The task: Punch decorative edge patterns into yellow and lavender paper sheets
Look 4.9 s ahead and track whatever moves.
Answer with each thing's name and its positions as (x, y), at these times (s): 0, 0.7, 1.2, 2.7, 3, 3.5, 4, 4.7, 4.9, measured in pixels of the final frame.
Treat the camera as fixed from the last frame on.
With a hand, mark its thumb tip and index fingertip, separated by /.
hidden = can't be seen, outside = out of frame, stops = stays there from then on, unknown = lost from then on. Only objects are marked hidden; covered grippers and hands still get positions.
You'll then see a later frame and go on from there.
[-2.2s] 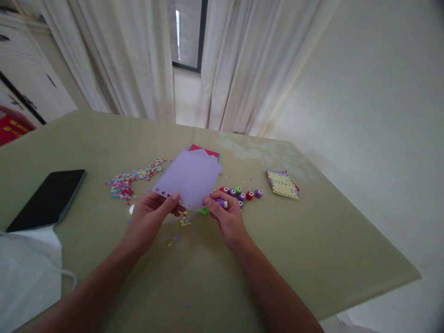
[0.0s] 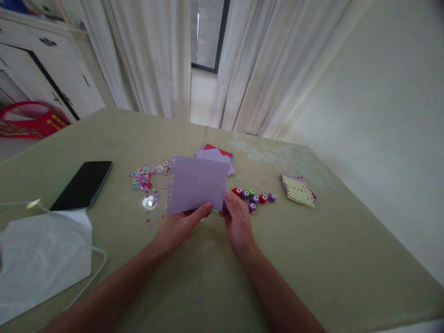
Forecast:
lavender paper sheet with punched edge: (198, 185) (183, 179) (184, 182) (182, 182) (182, 181) (187, 185) stops
left hand: (211, 203)/(207, 206) (198, 193)/(199, 200) (201, 195)/(201, 198) (200, 194)/(200, 198) (201, 195)/(201, 198) (204, 198)/(203, 199) (205, 198)/(202, 195) (205, 198)/(200, 191) (205, 199)/(201, 190)
right hand: (224, 194)/(218, 199) (213, 202)/(216, 193) (211, 205)/(218, 197) stops

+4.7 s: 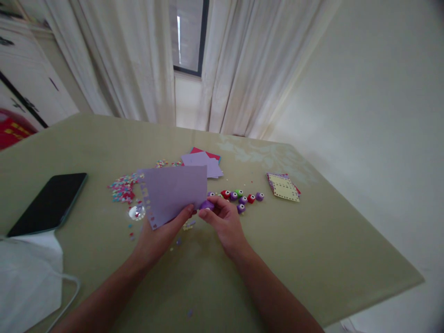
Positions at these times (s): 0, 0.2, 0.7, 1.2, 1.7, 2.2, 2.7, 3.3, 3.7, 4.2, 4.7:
lavender paper sheet with punched edge: (175, 193) (175, 194) (176, 194) (186, 185) (194, 190) (197, 180) (195, 180) (182, 187) (182, 188) (169, 186) (169, 189)
purple craft punch: (206, 205) (206, 206) (208, 208) (225, 199) (237, 199) (230, 204) (222, 211) (214, 215) (214, 216) (207, 205) (207, 204)
left hand: (192, 204)/(187, 197) (192, 205)/(188, 196) (193, 207)/(188, 199) (193, 207)/(189, 210) (197, 213)/(194, 214) (194, 204)/(192, 203) (191, 203)/(191, 210) (194, 206)/(190, 219) (195, 207)/(191, 219) (188, 202)/(185, 213) (188, 203)/(185, 210)
right hand: (196, 212)/(203, 204) (196, 212)/(203, 206) (194, 213)/(205, 209) (225, 191)/(219, 191) (224, 192)/(227, 194) (215, 194)/(218, 198) (206, 202)/(210, 207) (198, 207)/(201, 211) (197, 208)/(200, 212) (199, 206)/(202, 192) (199, 208)/(202, 196)

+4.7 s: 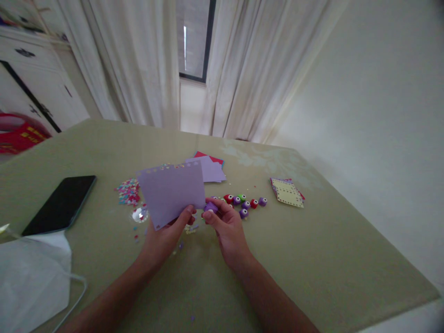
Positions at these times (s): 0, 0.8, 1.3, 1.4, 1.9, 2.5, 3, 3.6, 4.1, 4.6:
lavender paper sheet with punched edge: (173, 192) (169, 191) (170, 191) (170, 191) (171, 191) (172, 191) (176, 195) (179, 196) (181, 197) (182, 198)
right hand: (203, 212)/(206, 200) (200, 217)/(203, 200) (201, 215)/(205, 199) (201, 214)/(205, 199) (200, 215)/(204, 200) (200, 216)/(204, 200) (200, 217)/(205, 201) (200, 216)/(206, 203) (199, 216)/(205, 206) (198, 216)/(204, 209)

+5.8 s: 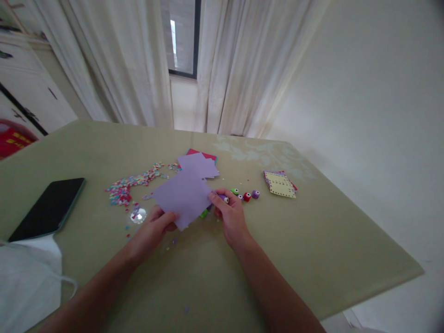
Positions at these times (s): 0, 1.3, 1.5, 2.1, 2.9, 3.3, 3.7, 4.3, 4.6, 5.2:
lavender paper sheet with punched edge: (183, 197) (164, 184) (162, 184) (171, 187) (169, 183) (189, 186) (203, 176) (211, 181) (212, 182) (215, 181)
purple craft punch: (223, 198) (200, 203) (200, 202) (199, 203) (205, 200) (218, 201) (233, 192) (237, 198) (239, 201) (242, 201)
right hand: (208, 193)/(211, 195) (196, 204)/(197, 195) (196, 204)/(196, 196) (194, 207)/(199, 197) (205, 196)/(202, 192) (203, 196)/(207, 200) (216, 187)/(220, 191) (224, 193)/(226, 197) (225, 195)/(227, 198) (227, 195)/(230, 199)

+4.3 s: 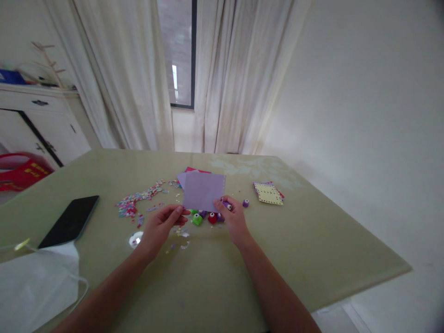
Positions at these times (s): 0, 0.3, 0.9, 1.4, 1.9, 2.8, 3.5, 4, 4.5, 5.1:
lavender paper sheet with punched edge: (204, 191) (205, 192) (207, 191) (207, 191) (207, 192) (207, 194) (209, 194) (207, 194) (204, 196) (182, 203)
left hand: (185, 209)/(186, 211) (183, 209)/(184, 209) (183, 210)/(184, 211) (185, 211)/(184, 212) (186, 210)/(184, 212) (187, 211)/(185, 213) (184, 213)/(181, 214) (183, 211)/(183, 214) (174, 202)/(170, 210) (174, 202)/(170, 202)
right hand: (215, 201)/(218, 206) (215, 202)/(219, 206) (217, 202)/(221, 207) (216, 202)/(221, 208) (218, 201)/(221, 206) (217, 203)/(221, 207) (219, 202)/(222, 206) (219, 202)/(223, 205) (214, 204)/(219, 208) (223, 201)/(220, 195)

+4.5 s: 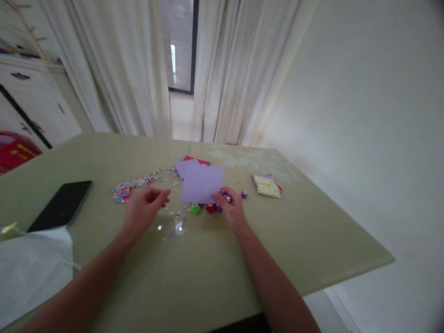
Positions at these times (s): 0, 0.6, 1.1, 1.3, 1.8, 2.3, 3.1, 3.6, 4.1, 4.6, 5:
lavender paper sheet with punched edge: (203, 185) (180, 191) (164, 172) (168, 173) (183, 177) (189, 187) (190, 220) (185, 237) (190, 212) (198, 195) (179, 187)
purple craft punch: (228, 198) (229, 196) (263, 214) (262, 218) (260, 215) stops
green craft punch: (195, 209) (195, 209) (195, 209) (195, 209) (195, 208) (219, 198) (212, 202) (202, 210) (215, 200) (220, 198) (209, 201)
left hand: (173, 190)/(168, 198) (173, 190)/(168, 190) (161, 183)/(158, 189) (167, 187)/(163, 185) (173, 188)/(174, 189) (175, 193)/(175, 199) (187, 203)/(182, 210) (189, 208)/(187, 209) (189, 205)/(187, 206) (196, 208)/(191, 214) (185, 199)/(180, 204)
right hand: (214, 194)/(218, 198) (223, 191)/(220, 185) (257, 211)/(257, 204) (262, 215)/(259, 211) (196, 213)/(195, 205) (211, 197)/(214, 193) (215, 196)/(209, 195) (196, 212)/(196, 210) (208, 200)/(210, 199) (214, 195)/(217, 197) (212, 195)/(207, 194)

